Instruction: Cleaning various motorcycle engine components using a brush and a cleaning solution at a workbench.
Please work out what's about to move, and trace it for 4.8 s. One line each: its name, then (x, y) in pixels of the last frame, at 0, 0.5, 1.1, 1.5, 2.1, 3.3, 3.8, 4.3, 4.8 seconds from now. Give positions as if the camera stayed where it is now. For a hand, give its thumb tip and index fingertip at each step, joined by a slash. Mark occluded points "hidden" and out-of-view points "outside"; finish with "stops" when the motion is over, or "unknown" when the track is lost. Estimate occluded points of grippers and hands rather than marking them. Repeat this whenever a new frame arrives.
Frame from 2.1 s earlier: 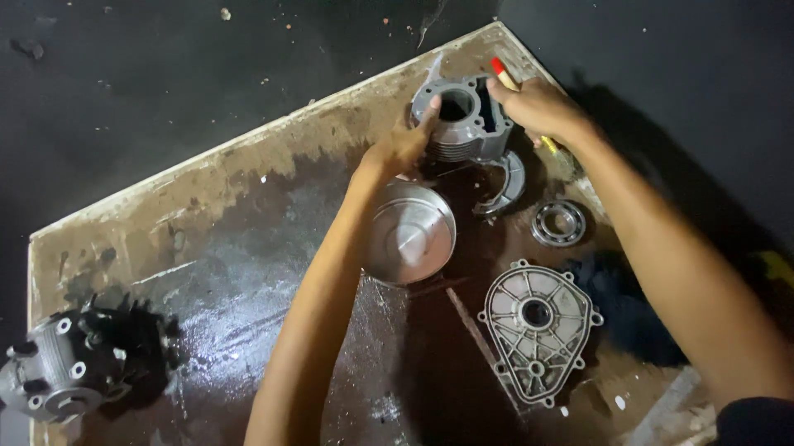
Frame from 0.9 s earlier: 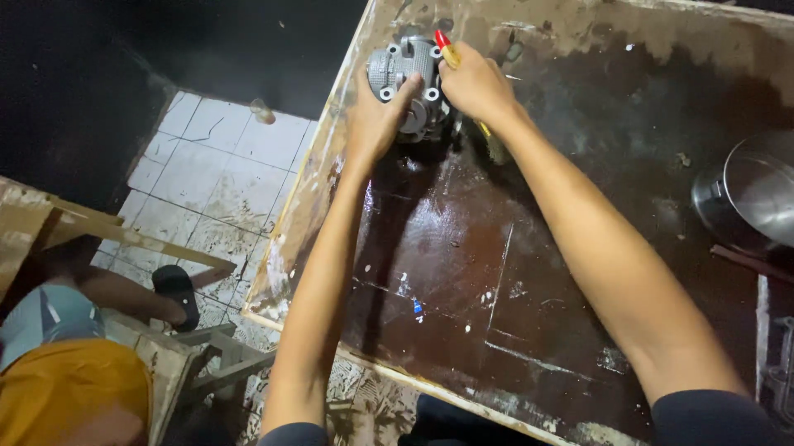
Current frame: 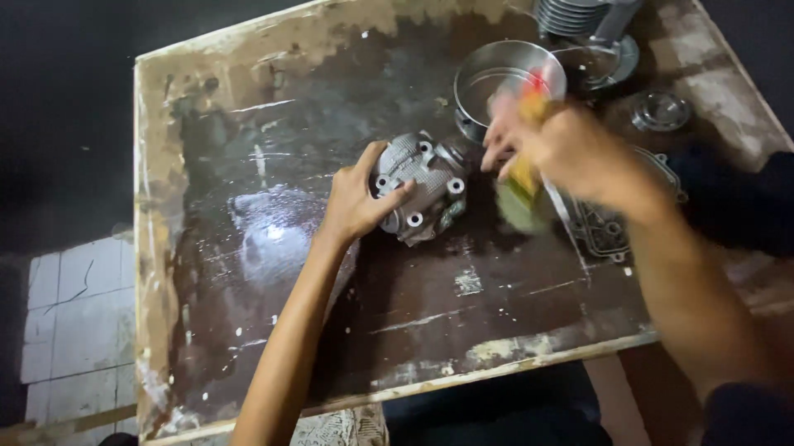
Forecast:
yellow paintbrush with red tip: (527, 155) (538, 103) (557, 138) (547, 134) (528, 154) (516, 161) (518, 161) (514, 174) (510, 179)
left hand: (409, 185)/(384, 143) (409, 190)/(398, 148) (416, 187)/(387, 171) stops
right hand: (500, 105)/(495, 156) (518, 93)/(540, 95) (580, 103)/(568, 138) (567, 120)/(553, 136) (554, 136)/(548, 144) (535, 146)/(537, 152) (529, 152)/(530, 160) (512, 168)/(521, 175) (514, 166)/(525, 171)

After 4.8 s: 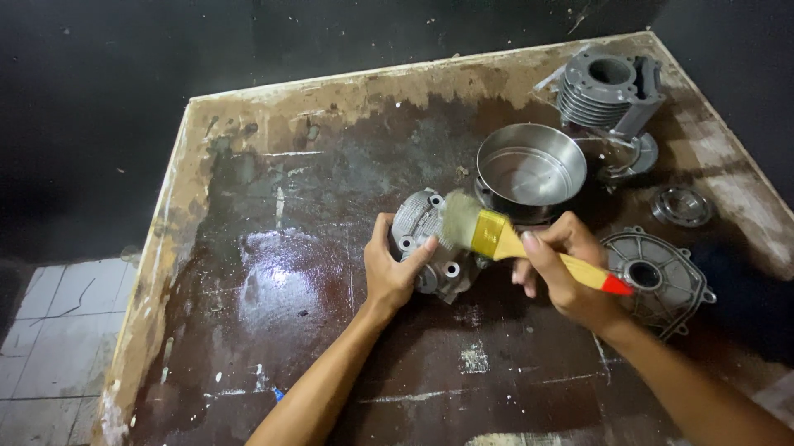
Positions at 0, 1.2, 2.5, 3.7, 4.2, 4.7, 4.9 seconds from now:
yellow paintbrush with red tip: (531, 248) (522, 261) (533, 242) (545, 225) (539, 241) (532, 244) (532, 239)
left hand: (432, 238)/(412, 226) (419, 232)/(407, 221) stops
right hand: (536, 236)/(545, 242) (520, 253)/(527, 257) (535, 237)/(540, 242) (553, 218)/(557, 224) (535, 239)/(542, 241) (533, 231)/(541, 235) (544, 223)/(549, 225)

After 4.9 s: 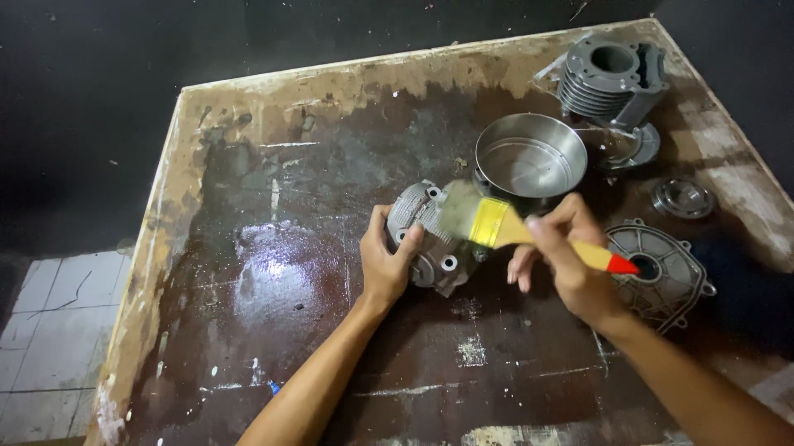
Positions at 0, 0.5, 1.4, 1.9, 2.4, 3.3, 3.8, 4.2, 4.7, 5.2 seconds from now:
yellow paintbrush with red tip: (533, 235) (549, 218) (538, 225) (541, 225) (530, 250) (531, 244) (518, 260) (539, 235) (524, 255) (526, 237)
right hand: (547, 219)/(551, 222) (557, 208)/(560, 215) (555, 208)/(560, 216) (548, 217)/(552, 225) (529, 244)/(535, 250) (533, 238)/(538, 246) (517, 253)/(526, 258) (537, 229)/(546, 234) (518, 249)/(526, 252) (540, 221)/(548, 225)

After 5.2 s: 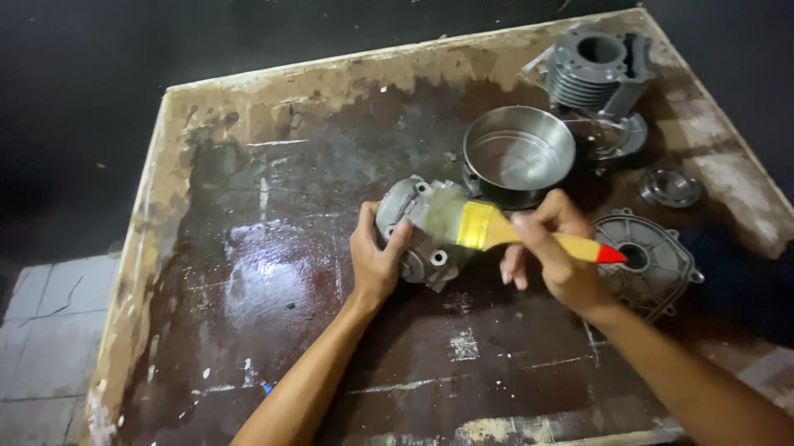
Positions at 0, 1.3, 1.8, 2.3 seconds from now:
yellow paintbrush with red tip: (519, 233) (533, 220) (523, 243) (502, 261)
right hand: (533, 216)/(540, 221) (535, 213)/(539, 221) (518, 235)/(528, 242) (505, 254)/(510, 253)

